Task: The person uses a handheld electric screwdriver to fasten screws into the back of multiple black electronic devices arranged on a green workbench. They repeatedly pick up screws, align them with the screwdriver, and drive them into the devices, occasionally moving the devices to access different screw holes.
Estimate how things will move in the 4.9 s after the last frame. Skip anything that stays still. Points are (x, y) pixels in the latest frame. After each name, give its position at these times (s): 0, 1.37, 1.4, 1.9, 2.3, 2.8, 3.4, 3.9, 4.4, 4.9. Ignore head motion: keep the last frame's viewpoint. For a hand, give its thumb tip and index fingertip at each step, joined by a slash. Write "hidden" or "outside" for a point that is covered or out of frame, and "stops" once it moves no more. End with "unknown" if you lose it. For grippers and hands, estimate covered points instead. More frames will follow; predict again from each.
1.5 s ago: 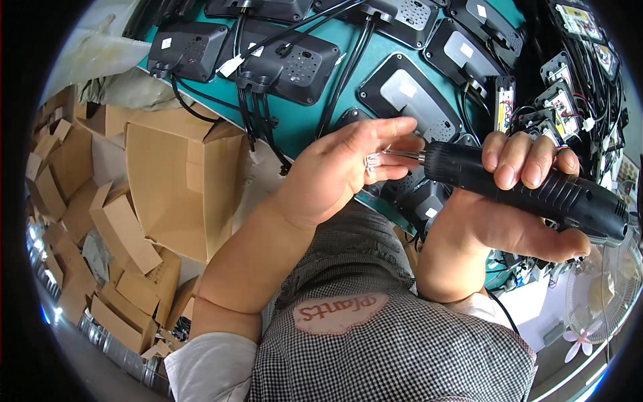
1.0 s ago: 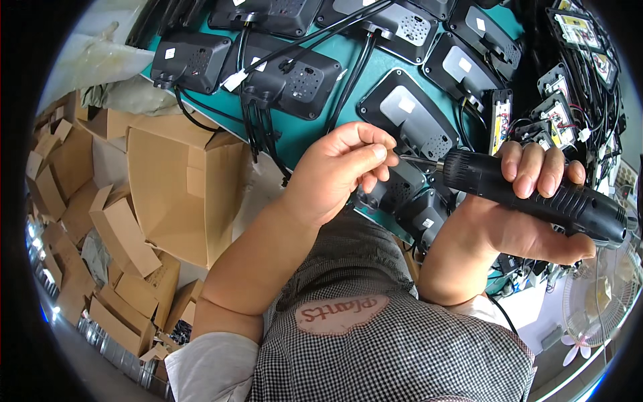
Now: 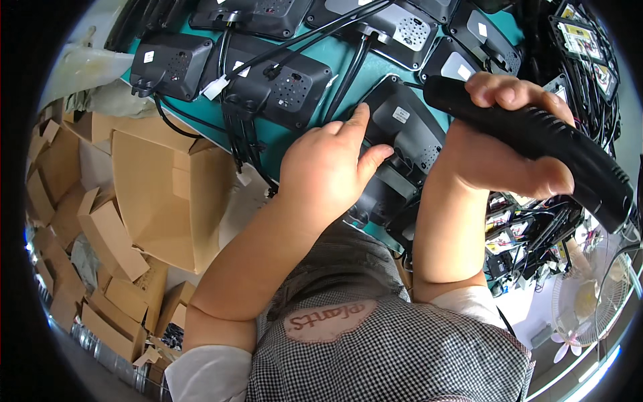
black electric screwdriver: (532, 136) (514, 114) (515, 115) (514, 117) (510, 114) (506, 104) (507, 96) (504, 210) (494, 215) (512, 210)
handful of small silver screws: hidden hidden hidden hidden hidden hidden hidden (342, 171) (335, 185) (328, 198)
left hand: (384, 151)/(362, 108) (373, 157)/(364, 112) (373, 157)/(364, 112) (374, 158)/(364, 112) (374, 157)/(364, 112) (376, 157)/(366, 114) (377, 145)/(361, 105) (287, 122)/(366, 115) (348, 166)/(371, 157) (340, 155)/(356, 160)
right hand: (556, 214)/(556, 96) (556, 195)/(531, 87) (557, 196)/(533, 88) (558, 193)/(533, 93) (555, 198)/(533, 90) (525, 198)/(499, 55) (524, 117)/(504, 53) (558, 305)/(563, 198) (553, 302)/(550, 195) (567, 294)/(569, 198)

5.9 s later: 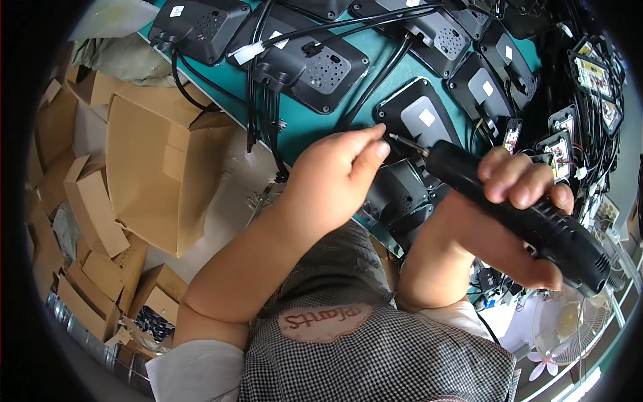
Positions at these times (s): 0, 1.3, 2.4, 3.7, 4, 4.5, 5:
black electric screwdriver: (517, 206) (546, 188) (577, 245) (578, 237) (577, 249) (579, 251) (579, 225)
black device with white sticker: (422, 123) (422, 123) (422, 123) (422, 123) (422, 123) (422, 123) (482, 104)
open device with white and yellow circuit board: (511, 136) (511, 136) (511, 136) (511, 136) (508, 149) (515, 152) (507, 150)
left hand: (385, 151)/(380, 131) (404, 146)/(402, 125) (479, 179)/(477, 187) (440, 119)/(479, 86) (466, 153)/(483, 114) (516, 160)/(499, 148) (471, 145)/(490, 110)
right hand: (541, 311)/(566, 195) (561, 259)/(568, 151) (587, 292)/(609, 236) (587, 287)/(606, 231) (587, 296)/(604, 246) (589, 299)/(605, 249) (588, 279)/(608, 224)

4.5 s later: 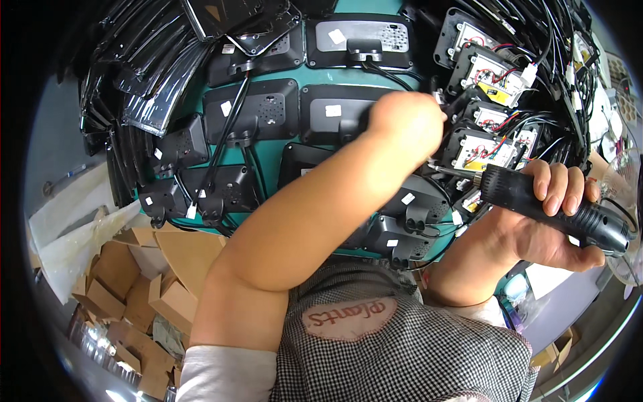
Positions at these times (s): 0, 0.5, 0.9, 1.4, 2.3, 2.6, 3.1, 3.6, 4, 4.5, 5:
black electric screwdriver: (555, 206) (540, 169) (517, 162) (511, 155) (513, 158) (521, 169) (522, 169) (487, 145) (465, 151) (510, 157) (495, 217)
black device with white sticker: (344, 112) (353, 111) (348, 121) (342, 125) stops
open device with white and yellow circuit board: (438, 111) (422, 122) stops
left hand: (445, 119)/(421, 118) (379, 146)/(380, 95) (365, 157)/(370, 108) (360, 159)/(361, 105) (378, 148)/(378, 111) (393, 150)/(394, 144) (400, 167)/(407, 168) (363, 156)/(343, 113) (361, 153)/(344, 111) (364, 151)/(343, 119) (319, 151)/(388, 145)
right hand: (596, 269)/(599, 189) (588, 237)/(586, 147) (539, 238)/(534, 127) (529, 224)/(524, 119) (571, 229)/(553, 138) (578, 240)/(568, 139) (585, 214)/(567, 133) (501, 205)/(501, 110) (457, 215)/(464, 110) (546, 230)/(531, 127) (549, 290)/(541, 199)

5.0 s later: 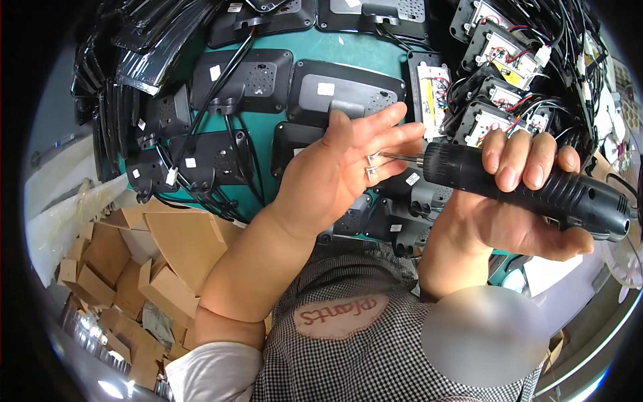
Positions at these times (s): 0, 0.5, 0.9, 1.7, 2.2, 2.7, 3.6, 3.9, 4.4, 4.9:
black electric screwdriver: (524, 185) (528, 183) (534, 185) (523, 182) (525, 177) (525, 183) (527, 175) (512, 164) (490, 157) (503, 142)
left hand: (327, 105)/(401, 110) (381, 157)/(395, 156) (374, 147)/(389, 151) (358, 118)/(410, 131) (382, 154)/(390, 156) (396, 163)/(398, 171) (343, 140)/(353, 97) (344, 127)/(363, 85) (345, 129)/(366, 83) (360, 126)/(361, 78)
right hand: (577, 270)/(577, 160) (580, 250)/(570, 156) (584, 258)/(577, 161) (575, 256)/(568, 156) (578, 248)/(569, 150) (579, 251)/(567, 162) (577, 237)/(569, 149) (543, 233)/(539, 134) (495, 224)/(505, 125) (535, 198)/(519, 110)

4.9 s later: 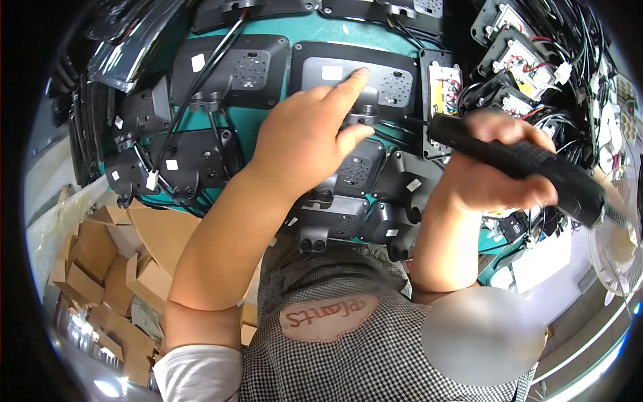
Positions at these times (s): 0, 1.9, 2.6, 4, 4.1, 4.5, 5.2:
black electric screwdriver: (519, 162) (476, 95) (347, 12) (471, 161) (478, 159) (474, 174) (490, 171)
left hand: (361, 127)/(366, 75) (298, 99)/(294, 79) (325, 124)/(301, 83) (302, 152)/(319, 148) (300, 151)/(319, 150) (301, 138)/(319, 147) (324, 155)/(339, 154)
right hand: (545, 224)/(538, 129) (588, 266)/(541, 19) (350, 130)/outside (583, 265)/(540, 104) (589, 257)/(550, 104) (567, 284)/(542, 114) (583, 271)/(560, 142)

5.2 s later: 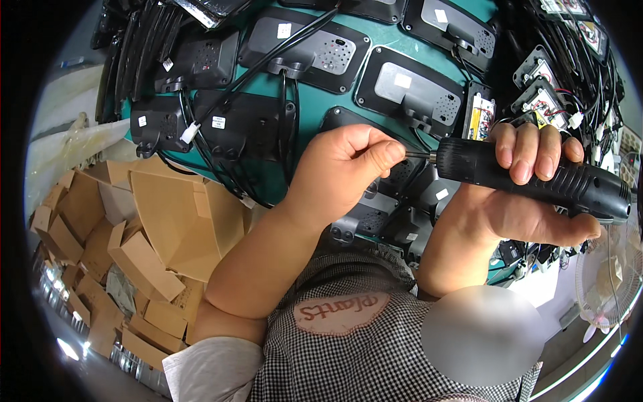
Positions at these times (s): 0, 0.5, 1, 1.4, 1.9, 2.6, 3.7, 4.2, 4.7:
black electric screwdriver: (532, 175) (474, 156) (440, 161) (509, 131) (543, 175) (586, 191) (596, 164) (594, 100) (582, 79)
left hand: (394, 145)/(400, 149) (373, 147)/(374, 130) (376, 152)/(376, 148) (380, 129)/(380, 107) (309, 83)/(395, 92) (423, 136)/(423, 145) (426, 71)/(477, 42) stops
right hand: (588, 252)/(579, 157) (489, 254)/(495, 110) (405, 233)/(417, 99) (550, 210)/(531, 83) (588, 280)/(595, 128) (612, 265)/(627, 164) (621, 222)/(622, 151) (608, 111)/(589, 75) (584, 74)/(575, 55)

